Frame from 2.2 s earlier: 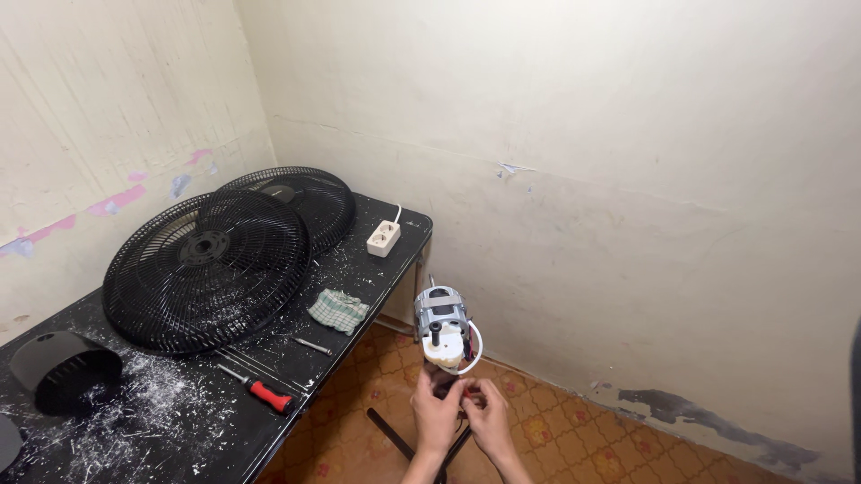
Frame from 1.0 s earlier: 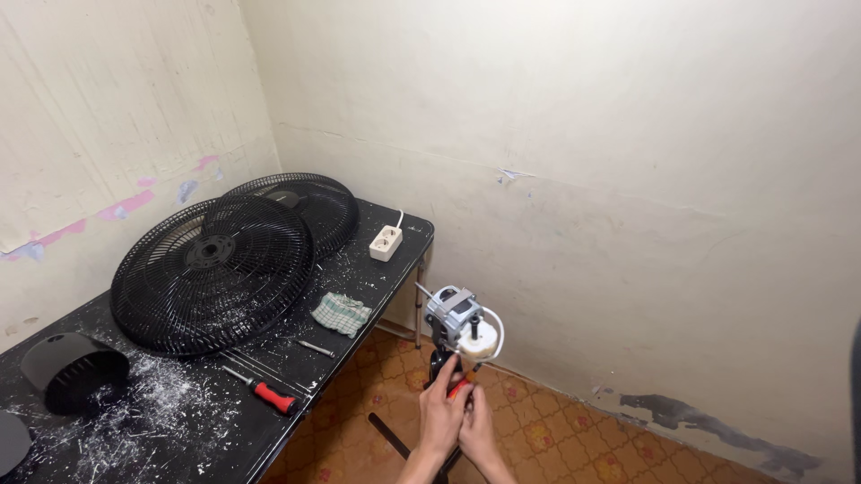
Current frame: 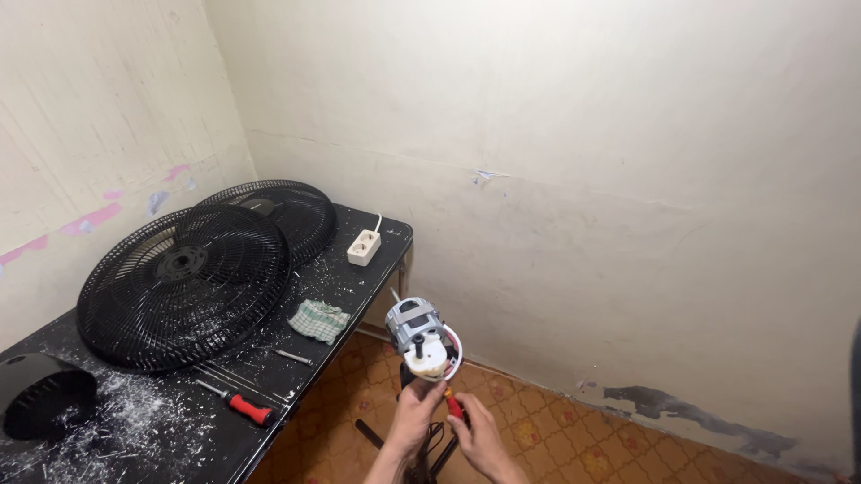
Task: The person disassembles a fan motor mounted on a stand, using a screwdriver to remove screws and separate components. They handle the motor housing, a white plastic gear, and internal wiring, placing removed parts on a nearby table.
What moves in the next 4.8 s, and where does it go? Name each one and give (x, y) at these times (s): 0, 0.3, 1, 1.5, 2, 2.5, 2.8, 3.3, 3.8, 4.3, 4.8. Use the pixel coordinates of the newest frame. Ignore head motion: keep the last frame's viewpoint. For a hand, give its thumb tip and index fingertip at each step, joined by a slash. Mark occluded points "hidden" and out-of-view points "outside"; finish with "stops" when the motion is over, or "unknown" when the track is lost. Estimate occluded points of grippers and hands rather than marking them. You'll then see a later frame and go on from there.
small red and yellow screwdriver: (452, 402) (433, 411) (444, 404) (441, 406) (441, 407) (445, 403) (440, 407) (438, 408) (440, 411) stops
left hand: (442, 384)/(445, 367) (426, 389)/(430, 381) (433, 391)/(437, 377) (432, 384)/(436, 373) (436, 382)/(437, 375) (432, 384)/(436, 378) (431, 385)/(435, 375) (434, 386)/(436, 377) (434, 389)/(430, 379) (438, 394)/(439, 387) (440, 391)/(439, 382)
right hand: (450, 416)/(455, 397) (423, 431)/(429, 415) (443, 414)/(444, 402) (434, 414)/(439, 398) (452, 401)/(443, 427) (448, 415)/(444, 403) (435, 425)/(443, 408) (434, 418)/(436, 411) (435, 418)/(438, 413) (440, 422)/(441, 404) (439, 412)/(445, 399)

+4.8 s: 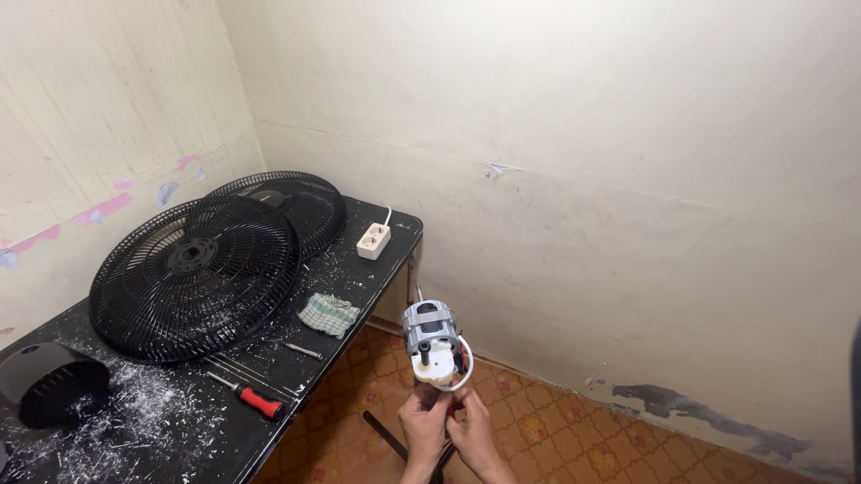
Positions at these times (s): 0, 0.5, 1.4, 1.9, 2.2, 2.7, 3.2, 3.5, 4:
small red and yellow screwdriver: (452, 410) (452, 406) (453, 406) (455, 404) (452, 411) (448, 417) (446, 420) (445, 424) (380, 407)
left hand: (447, 390)/(446, 381) (444, 390)/(445, 379) (444, 392)/(446, 387) (444, 391)/(443, 381) (444, 394)/(446, 393) (441, 393)/(439, 393) (440, 398)/(444, 397) (437, 404)/(440, 399) (335, 396)/(346, 389)
right hand: (445, 411)/(451, 398) (448, 411)/(451, 399) (447, 413)/(451, 396) (450, 411)/(456, 396) (445, 416)/(451, 403) (444, 423)/(448, 413) (445, 424)/(444, 417) (441, 430)/(444, 419) (383, 420)/(383, 396)

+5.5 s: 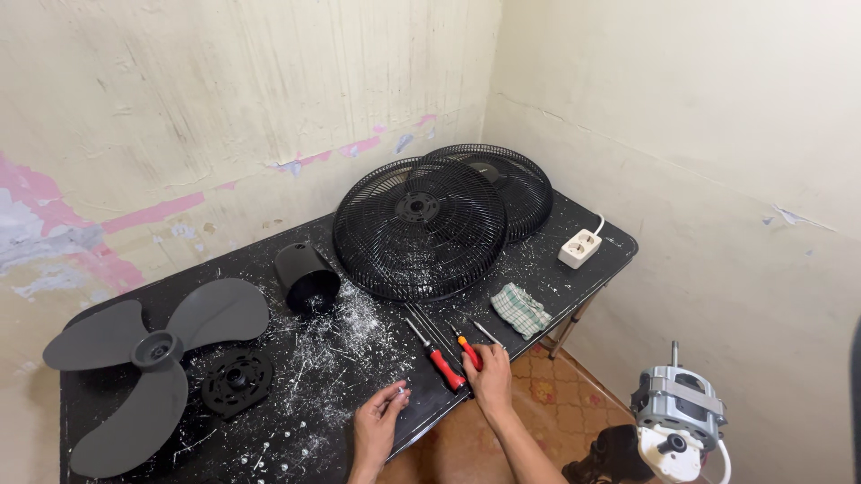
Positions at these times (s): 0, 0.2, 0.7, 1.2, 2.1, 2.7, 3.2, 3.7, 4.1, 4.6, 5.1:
small silver screw: (402, 391) (403, 391) (401, 389) (465, 397) (504, 401) (535, 404) (529, 422) (484, 443) (456, 439) (423, 434) (334, 433)
left hand: (402, 397)/(403, 384) (402, 397)/(403, 383) (399, 393)/(401, 379) (457, 401)/(461, 387) (489, 386)/(568, 372) (472, 359)/(556, 337) (467, 374)/(552, 354) (436, 397)/(507, 376) (466, 410)/(470, 403) (419, 430)/(422, 426) (334, 440)/(329, 435)
right hand: (464, 354)/(473, 347) (467, 361)/(479, 343) (500, 400)/(497, 395) (485, 414)/(479, 399) (551, 446)/(553, 439) outside/(544, 450) outside/(531, 460) (485, 457)/(492, 446) (466, 429)/(475, 414) (425, 442)/(428, 428) (392, 450)/(389, 442)

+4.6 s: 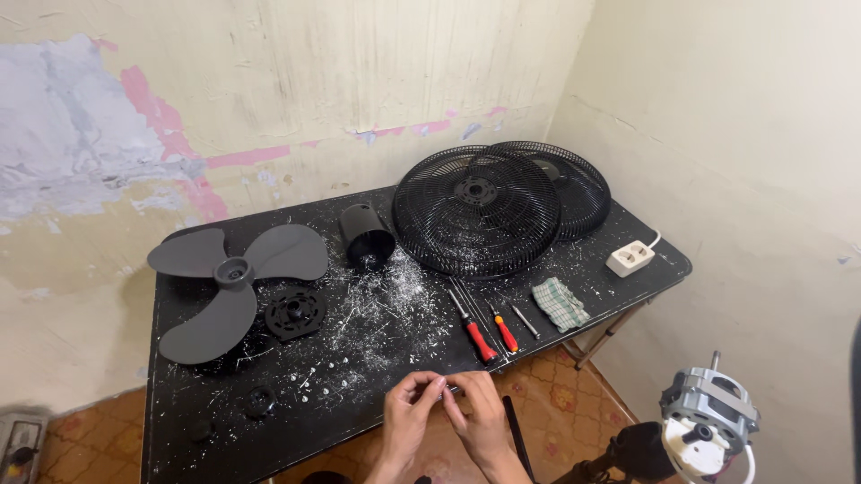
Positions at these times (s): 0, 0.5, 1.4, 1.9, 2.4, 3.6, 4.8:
silver fan motor on black stand: (710, 403) (710, 403) (710, 403) (710, 403) (710, 403) (710, 403) (735, 399)
white plastic gearbox with black knob: (694, 448) (694, 448) (694, 448) (694, 448) (694, 448) (694, 448) (739, 446)
small silver screw: (443, 384) (363, 369) (329, 373) (328, 375) (330, 374) hidden hidden
left hand: (438, 381)/(442, 380) (361, 374)/(358, 369) (327, 379)/(329, 370) (325, 383)/(328, 374) (328, 382)/(331, 371) (573, 406)/(577, 373) (678, 466)/(679, 416)
right hand: (444, 389)/(449, 377) (411, 396)/(409, 387) (408, 395)/(406, 389) (410, 395)/(407, 388) (410, 395)/(407, 388) (636, 475)/(640, 467) (660, 457)/(738, 452)

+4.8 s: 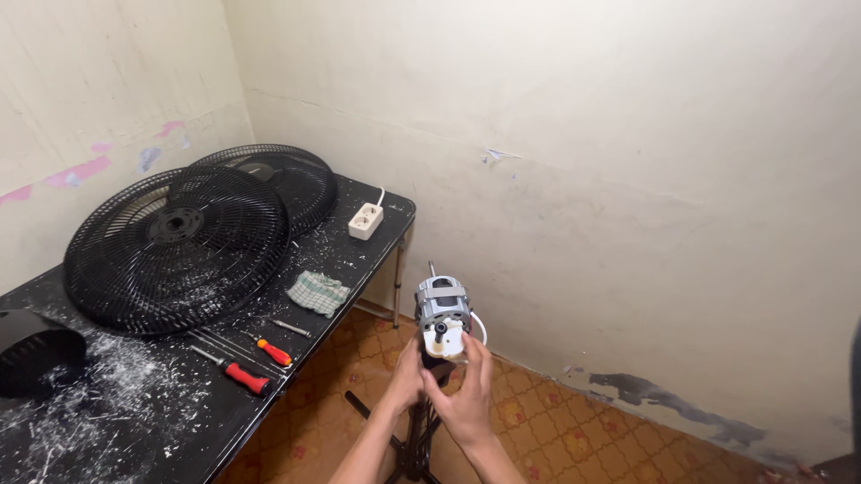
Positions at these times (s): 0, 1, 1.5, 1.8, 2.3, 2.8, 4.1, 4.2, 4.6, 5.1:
silver fan motor on black stand: (443, 300) (417, 294) (422, 299) (421, 298) (419, 299) (406, 281) (409, 293) (414, 290) (439, 277) (439, 283)
white plastic gearbox with black knob: (444, 339) (445, 320) (449, 322) (459, 322) (444, 336) (424, 315) (425, 331) (427, 329) (444, 313) (427, 313)
left hand: (451, 367)/(439, 329) (437, 336)/(377, 297) (438, 347)/(401, 303) (440, 347)/(406, 308) (460, 356)/(450, 301) (435, 327)/(424, 278) (426, 348)/(429, 299) (431, 347)/(436, 298) (443, 335)/(435, 279) (424, 324)/(426, 287)
right hand: (427, 375)/(465, 335) (432, 333)/(451, 299) (434, 337)/(451, 307) (451, 339)/(456, 303) (474, 364)/(457, 308) (432, 353)/(438, 329) (408, 370)/(405, 341) (404, 366)/(409, 331) (415, 345)/(431, 322) (424, 346)/(445, 315)

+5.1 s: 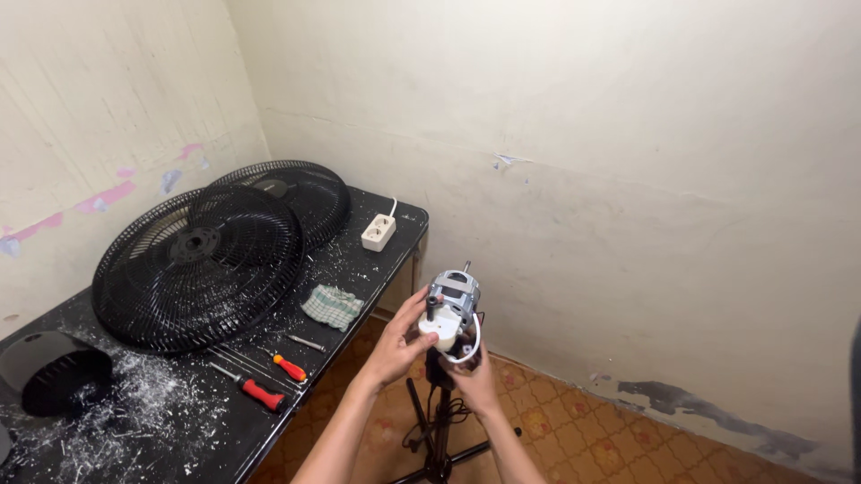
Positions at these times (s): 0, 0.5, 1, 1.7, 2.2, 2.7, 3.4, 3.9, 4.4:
silver fan motor on black stand: (453, 294) (459, 297) (452, 294) (452, 299) (443, 311) stops
white plastic gearbox with black knob: (440, 327) (438, 328) (433, 324) (429, 323) (413, 337) (401, 346) (384, 335) (440, 371) (464, 390)
left hand: (439, 338)/(440, 299) (430, 330)/(439, 306) (447, 331)/(425, 305) (436, 325)/(423, 304) (421, 342)/(404, 312) (403, 353)/(391, 324) (350, 336)/(388, 314) (405, 355)/(454, 348) (432, 367)/(469, 359)
right hand: (442, 359)/(463, 326) (457, 341)/(466, 323) (447, 334)/(442, 323) (447, 341)/(445, 324) (477, 351)/(479, 322) (447, 343)/(450, 307) (453, 345)/(463, 304) (453, 406)/(466, 340) (472, 410)/(474, 371)

